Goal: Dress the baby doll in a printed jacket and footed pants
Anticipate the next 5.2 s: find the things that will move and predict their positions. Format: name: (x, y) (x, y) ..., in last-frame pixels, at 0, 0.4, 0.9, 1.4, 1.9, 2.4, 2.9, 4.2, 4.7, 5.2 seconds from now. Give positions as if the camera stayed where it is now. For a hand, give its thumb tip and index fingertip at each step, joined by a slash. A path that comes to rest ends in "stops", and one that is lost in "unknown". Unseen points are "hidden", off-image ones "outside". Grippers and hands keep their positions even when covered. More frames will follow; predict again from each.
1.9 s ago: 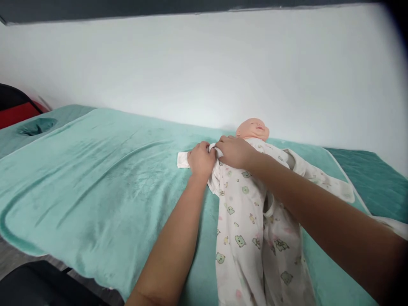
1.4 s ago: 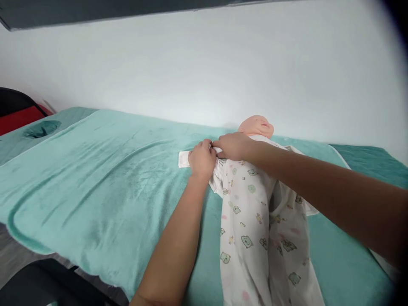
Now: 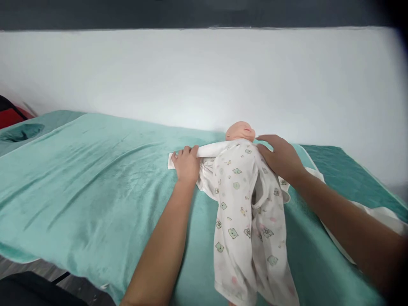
baby doll: (240, 149) (238, 150) (236, 147) (233, 147) (230, 148) (229, 147) (222, 141) (233, 154) stops
printed baby pants: (249, 212) (249, 212) (249, 212) (249, 212) (249, 212) (249, 212) (249, 212) (249, 212) (239, 210) (241, 222)
printed baby jacket: (208, 177) (282, 177) (278, 178) (277, 181) (277, 182) (277, 178) (274, 175) (286, 182) stops
left hand: (198, 157)/(198, 148) (196, 156)/(195, 146) (251, 158)/(261, 155) (272, 163)/(270, 161) (271, 165)/(272, 162) (270, 157)/(272, 155) (260, 150)/(264, 146) (227, 149)/(227, 144) (227, 154)/(224, 146) (228, 162)/(222, 161)
right hand: (257, 146)/(253, 141) (275, 165)/(275, 154) (285, 164)/(283, 155) (284, 163)/(281, 157) (283, 161)/(283, 156) (293, 161)/(288, 159) (299, 163)/(297, 158) (266, 162)/(262, 153) (242, 156)/(241, 144) (239, 160)/(246, 154)

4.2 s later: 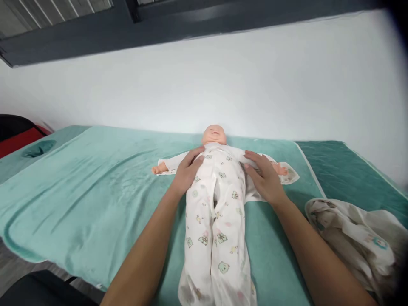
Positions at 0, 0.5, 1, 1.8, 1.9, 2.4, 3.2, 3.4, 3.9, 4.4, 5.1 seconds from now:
printed baby pants: (215, 217) (215, 215) (216, 227) (214, 233) (213, 233) (213, 237) (214, 240) (214, 239) (214, 218) (215, 225) (213, 234)
left hand: (204, 155)/(207, 149) (205, 160)/(205, 151) (207, 167)/(201, 166) (192, 173)/(192, 168) (192, 173)/(194, 165) (192, 187)/(191, 189) (187, 198)/(190, 194) (189, 192)/(193, 189) (193, 179)/(197, 175) (202, 210)/(198, 199) (201, 217)/(199, 218)
right hand: (246, 166)/(243, 156) (220, 161)/(222, 148) (217, 165)/(225, 159) (234, 182)/(237, 196) (234, 185)/(235, 198) (235, 176)/(239, 191) (232, 209)/(239, 221) (224, 211)/(232, 209) (222, 187)/(230, 187) (225, 190)/(233, 190) (219, 285)/(230, 231)

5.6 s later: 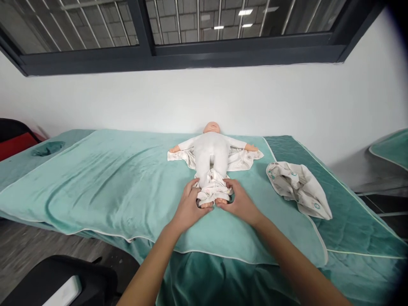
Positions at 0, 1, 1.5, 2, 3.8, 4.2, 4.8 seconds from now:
baby doll: (212, 149) (212, 149) (212, 149) (212, 149) (199, 132) (154, 137) (150, 146)
printed baby pants: (213, 190) (223, 191) (224, 177) (216, 176) (176, 180) stops
left hand: (211, 207)/(204, 195) (209, 186)/(205, 179) (225, 160)/(222, 153) (190, 136)/(174, 147) (190, 130)/(197, 138) (144, 136)/(152, 144) (140, 149)/(140, 146)
right hand: (219, 202)/(222, 182) (251, 201)/(240, 188) (221, 141)/(232, 136) (243, 151)/(249, 147) unknown

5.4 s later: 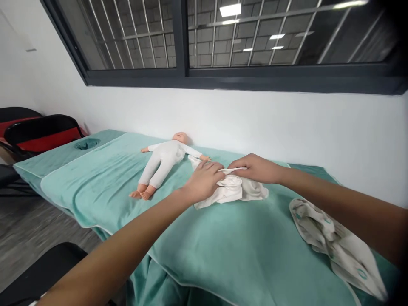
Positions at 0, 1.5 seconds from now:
right hand: (234, 171)/(229, 176) (230, 219)/(222, 217)

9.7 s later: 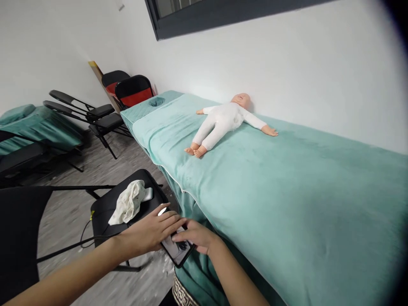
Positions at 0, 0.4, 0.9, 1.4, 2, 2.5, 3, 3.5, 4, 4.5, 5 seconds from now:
black smartphone: (177, 244) (176, 237) (177, 236) (178, 236) (173, 234) stops
left hand: (163, 241)/(187, 220) (156, 210)/(151, 196) (167, 208)/(183, 211) (169, 209)/(183, 211) (165, 208)/(177, 210) (167, 208)/(178, 209) (167, 211)/(175, 210) (166, 209)/(176, 208) (175, 221)/(174, 210) (170, 213)/(176, 209) (168, 213)/(175, 210)
right hand: (173, 234)/(168, 223) (181, 225)/(174, 222) (181, 241)/(179, 222) (182, 234)/(180, 221) (182, 239)/(177, 219) (185, 233)/(178, 219) (185, 233)/(179, 219) (185, 233)/(180, 219) (187, 229)/(181, 219) (188, 223)/(176, 229) (187, 224)/(177, 228)

